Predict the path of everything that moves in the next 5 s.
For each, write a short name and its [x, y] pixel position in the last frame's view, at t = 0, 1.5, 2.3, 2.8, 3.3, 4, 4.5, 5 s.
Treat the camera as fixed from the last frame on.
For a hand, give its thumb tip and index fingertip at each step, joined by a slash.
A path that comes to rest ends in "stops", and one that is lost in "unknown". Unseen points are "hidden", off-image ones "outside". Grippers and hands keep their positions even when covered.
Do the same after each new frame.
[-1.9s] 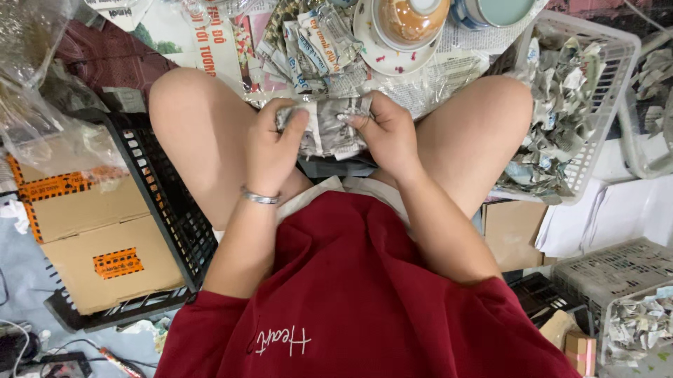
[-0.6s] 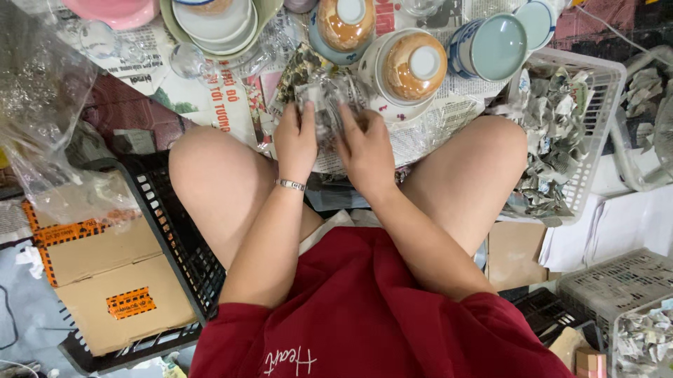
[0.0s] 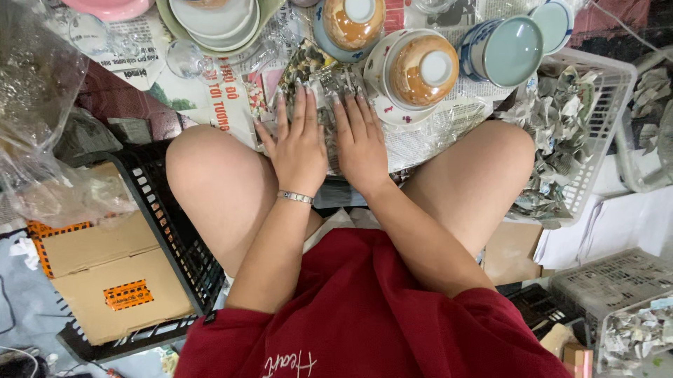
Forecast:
large crumpled newspaper wrapping: hidden hidden outside outside outside [341, 163] [344, 194] [351, 201]
left hand: [319, 127]/[308, 94] [312, 146]/[305, 115] [314, 125]/[314, 107] [314, 132]/[317, 119] [310, 143]/[314, 133] [291, 222]/[293, 160] [324, 215]/[323, 175] [312, 199]/[328, 176]
right hand: [338, 136]/[341, 105] [400, 49]/outside outside outside unknown

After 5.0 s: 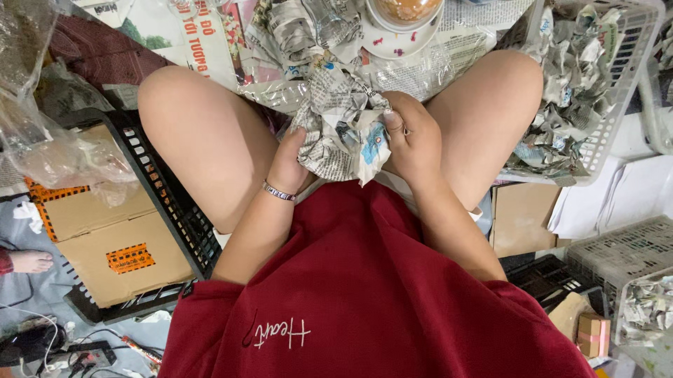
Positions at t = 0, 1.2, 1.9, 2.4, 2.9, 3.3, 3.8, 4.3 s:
large crumpled newspaper wrapping: [342, 126] [338, 120] [339, 143] [335, 131] [339, 132] [331, 123] [347, 139] [352, 134]
brown wooden bowl: hidden hidden hidden hidden hidden hidden [361, 157] [344, 141]
left hand: [301, 129]/[319, 108] [318, 132]/[314, 103] [293, 120]/[315, 118] [310, 131]/[304, 94] [313, 131]/[306, 95] [275, 117]/[299, 99] [304, 122]/[325, 107] [286, 111]/[316, 101]
right hand: [386, 110]/[384, 98] [364, 125]/[375, 107] [379, 184]/[372, 177] [340, 152]/[348, 114] [342, 162]/[340, 142] [385, 112]/[392, 103] [376, 131]/[378, 92] [421, 97]/[406, 88]

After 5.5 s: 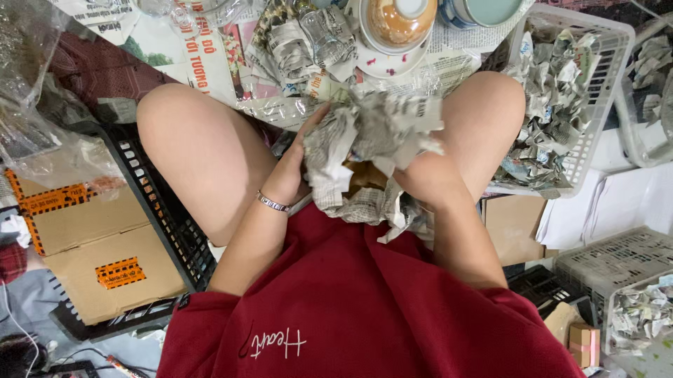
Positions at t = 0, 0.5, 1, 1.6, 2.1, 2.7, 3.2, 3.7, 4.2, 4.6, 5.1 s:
large crumpled newspaper wrapping: [363, 152] [339, 167] [350, 168] [348, 157] [344, 164] [346, 161] [357, 152] [356, 160] [354, 163] [343, 143] [372, 157]
brown wooden bowl: [364, 176] [389, 171] outside outside outside hidden hidden hidden hidden hidden hidden
left hand: [296, 150]/[327, 107] [295, 137]/[294, 118] [299, 137]/[300, 120] [304, 139]/[306, 129] [297, 137]/[302, 125] [288, 140]/[295, 112] [343, 159]/[310, 111] [316, 177]/[301, 161] [312, 189]/[304, 136] [269, 171]/[239, 153] [343, 210]/[353, 197]
right hand: [376, 161]/[393, 154] [413, 148]/[402, 128] outside outside outside [368, 129]/[369, 120] [378, 144]/[378, 127] [391, 133]/[384, 129] [401, 137]/[398, 115] [433, 123]/[416, 119] [453, 113]/[422, 107]

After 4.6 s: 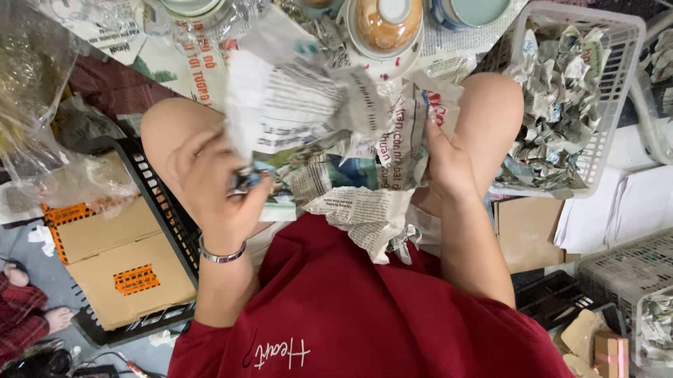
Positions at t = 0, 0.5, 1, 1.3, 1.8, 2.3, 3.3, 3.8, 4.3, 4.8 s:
large crumpled newspaper wrapping: [342, 147] [372, 160] [425, 148] [417, 147] [340, 164] [329, 132] [447, 145] [443, 133] [431, 148] [414, 139]
left hand: [267, 176]/[237, 159] [343, 212]/[353, 199] [380, 224]/[378, 224] [361, 238]/[359, 231] [360, 207]/[339, 166] [378, 193]/[382, 182] [346, 170]/[328, 116] [356, 163]/[356, 161] [354, 170]/[351, 144] [369, 140]/[363, 130]
right hand: [433, 124]/[417, 121] [453, 114]/[423, 109] [429, 141]/[417, 118] [436, 123]/[412, 104] [387, 167]/[378, 140] [396, 158]/[391, 133] [540, 129]/[543, 113] [546, 131]/[548, 126] [563, 155]/[582, 144] [514, 182]/[512, 181]

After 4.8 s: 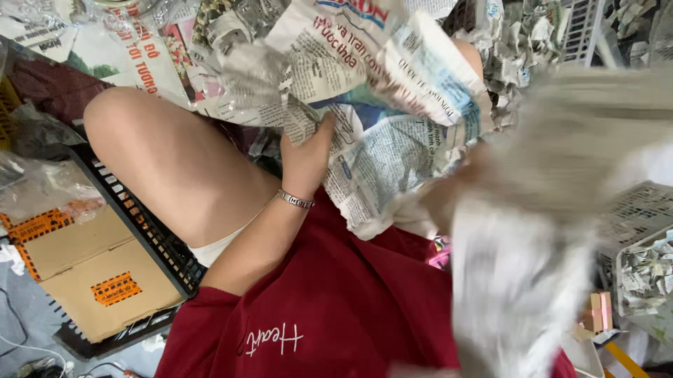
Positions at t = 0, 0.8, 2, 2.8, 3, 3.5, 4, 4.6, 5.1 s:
large crumpled newspaper wrapping: [379, 110] [401, 132] [406, 150] [401, 138] [366, 120] [357, 119] [362, 118] [404, 125] [396, 113]
left hand: [332, 115]/[326, 107] [311, 140]/[306, 120] [429, 209]/[454, 168] [440, 209]/[462, 156] [434, 225]/[462, 170] [417, 163]/[439, 135] [407, 157]/[411, 111] [396, 162]/[410, 128] [345, 154]/[347, 108]
right hand: [482, 143]/[480, 143] [471, 132]/[476, 143] [545, 124]/[539, 126] [445, 134]/[435, 110] [444, 136]/[430, 114] [449, 135]/[431, 118] [441, 131]/[429, 106] [403, 143]/[431, 81] [416, 140]/[462, 84]

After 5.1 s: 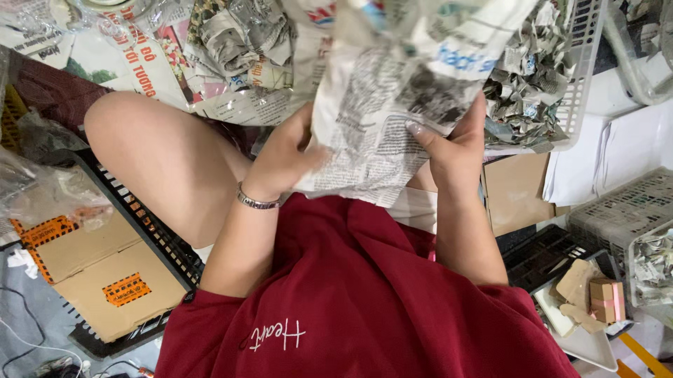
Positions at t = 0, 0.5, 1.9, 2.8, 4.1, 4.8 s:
large crumpled newspaper wrapping: [389, 105] [378, 119] [312, 106] [301, 120] [328, 126] [328, 150]
left hand: [338, 148]/[339, 101] [339, 145]/[342, 122] [258, 118]/[265, 102] [243, 117]/[269, 100] [282, 159]/[267, 108] [287, 160]/[280, 116]
right hand: [411, 132]/[458, 72] [433, 134]/[437, 95] [391, 123]/[429, 32] [331, 112]/[311, 99] [377, 147]/[367, 117] [378, 167]/[360, 121]

